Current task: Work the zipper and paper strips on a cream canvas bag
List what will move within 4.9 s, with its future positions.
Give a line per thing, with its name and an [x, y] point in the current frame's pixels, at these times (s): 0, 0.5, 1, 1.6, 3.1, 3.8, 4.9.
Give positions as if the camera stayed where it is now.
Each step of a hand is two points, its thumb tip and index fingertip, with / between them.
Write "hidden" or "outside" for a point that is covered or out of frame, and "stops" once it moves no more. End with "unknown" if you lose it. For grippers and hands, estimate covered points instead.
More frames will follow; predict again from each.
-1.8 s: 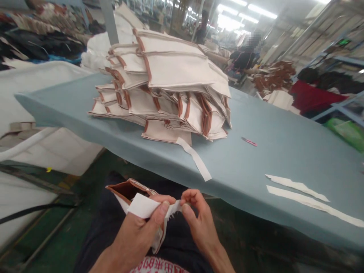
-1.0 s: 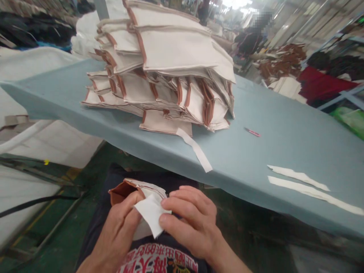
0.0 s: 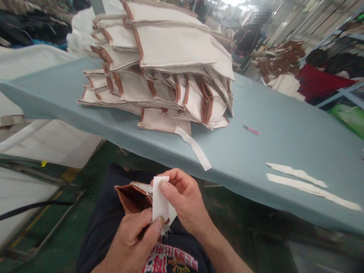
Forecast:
cream canvas bag with brown lining: [140, 201] [134, 202] [137, 209] [134, 211] [138, 229] [142, 225] [142, 210]
white paper strip: [160, 199] [156, 194] [155, 214] [154, 222] [162, 221] [163, 217] [155, 216]
left hand: [160, 215]/[159, 239] [159, 211]/[158, 235] [136, 204]/[133, 220] [138, 224]/[138, 233] [150, 209]/[148, 238] [147, 202]/[148, 226] [149, 211]/[156, 219]
right hand: [157, 181]/[160, 183] [148, 188]/[147, 194] [160, 209]/[151, 213] [163, 221]/[155, 218] [153, 216]/[158, 223] [152, 211]/[158, 216] [156, 205]/[158, 211]

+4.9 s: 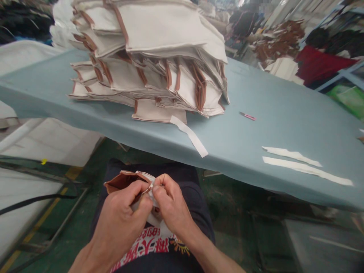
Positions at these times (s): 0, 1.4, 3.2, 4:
cream canvas bag with brown lining: [139, 193] [115, 230] [127, 220] [116, 228]
white paper strip: [152, 199] [125, 243] [134, 235] [127, 245]
left hand: [146, 194]/[154, 201] [115, 198]/[122, 220] unknown
right hand: [153, 188]/[155, 194] [95, 237]/[129, 189] [132, 209]/[141, 215] [139, 200]/[134, 214]

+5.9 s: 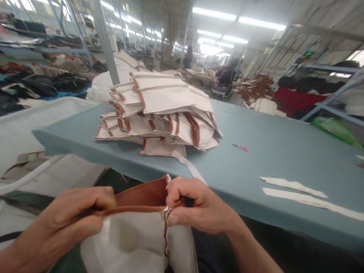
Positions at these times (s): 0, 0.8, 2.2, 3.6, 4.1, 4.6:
cream canvas bag with brown lining: [145, 235] [149, 248] [147, 260] [139, 266] [140, 261] [135, 263]
left hand: [103, 206]/[107, 217] [153, 211]/[141, 232] [146, 216]/[140, 238] [146, 221]/[132, 235] [140, 220]/[131, 236] [142, 220]/[130, 232]
right hand: [159, 234]/[174, 221] [147, 231]/[165, 216] [154, 221]/[159, 223] [134, 234]/[153, 226] [150, 220]/[153, 228] [151, 211]/[153, 220]

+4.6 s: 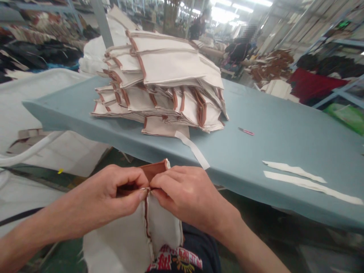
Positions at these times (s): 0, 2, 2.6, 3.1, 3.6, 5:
cream canvas bag with brown lining: [138, 231] [154, 234] [160, 225] [154, 224] [153, 216] [153, 230]
left hand: [143, 193]/[131, 204] [147, 202]/[141, 222] [129, 193]/[164, 203] [139, 196]/[154, 194] [144, 199]/[135, 212] [155, 202]/[134, 219]
right hand: [152, 185]/[155, 194] [157, 209]/[166, 206] [157, 196]/[167, 201] [165, 203]/[166, 211] [161, 204]/[167, 212] [151, 212]/[168, 214]

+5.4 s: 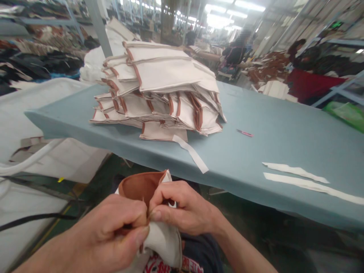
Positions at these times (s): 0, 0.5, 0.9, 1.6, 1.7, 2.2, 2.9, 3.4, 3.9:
cream canvas bag with brown lining: [152, 231] [151, 234] [139, 232] [158, 225] [159, 224] [163, 221] [157, 230] [148, 235] [148, 239]
right hand: [140, 225]/[156, 221] [142, 225]/[157, 202] [161, 216]/[176, 208] [157, 204]/[170, 201] [157, 201]/[170, 198] [154, 201]/[171, 195] [152, 202]/[166, 205] [148, 216]/[156, 216] [149, 209]/[154, 211]

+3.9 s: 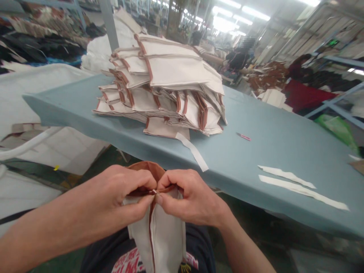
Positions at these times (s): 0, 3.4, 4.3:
cream canvas bag with brown lining: [156, 226] [153, 219] [164, 213]
left hand: [145, 195]/[147, 208] [151, 185]/[142, 208] [154, 180]/[162, 188]
right hand: [157, 199]/[162, 201] [167, 197]/[172, 202] [164, 186]/[170, 195]

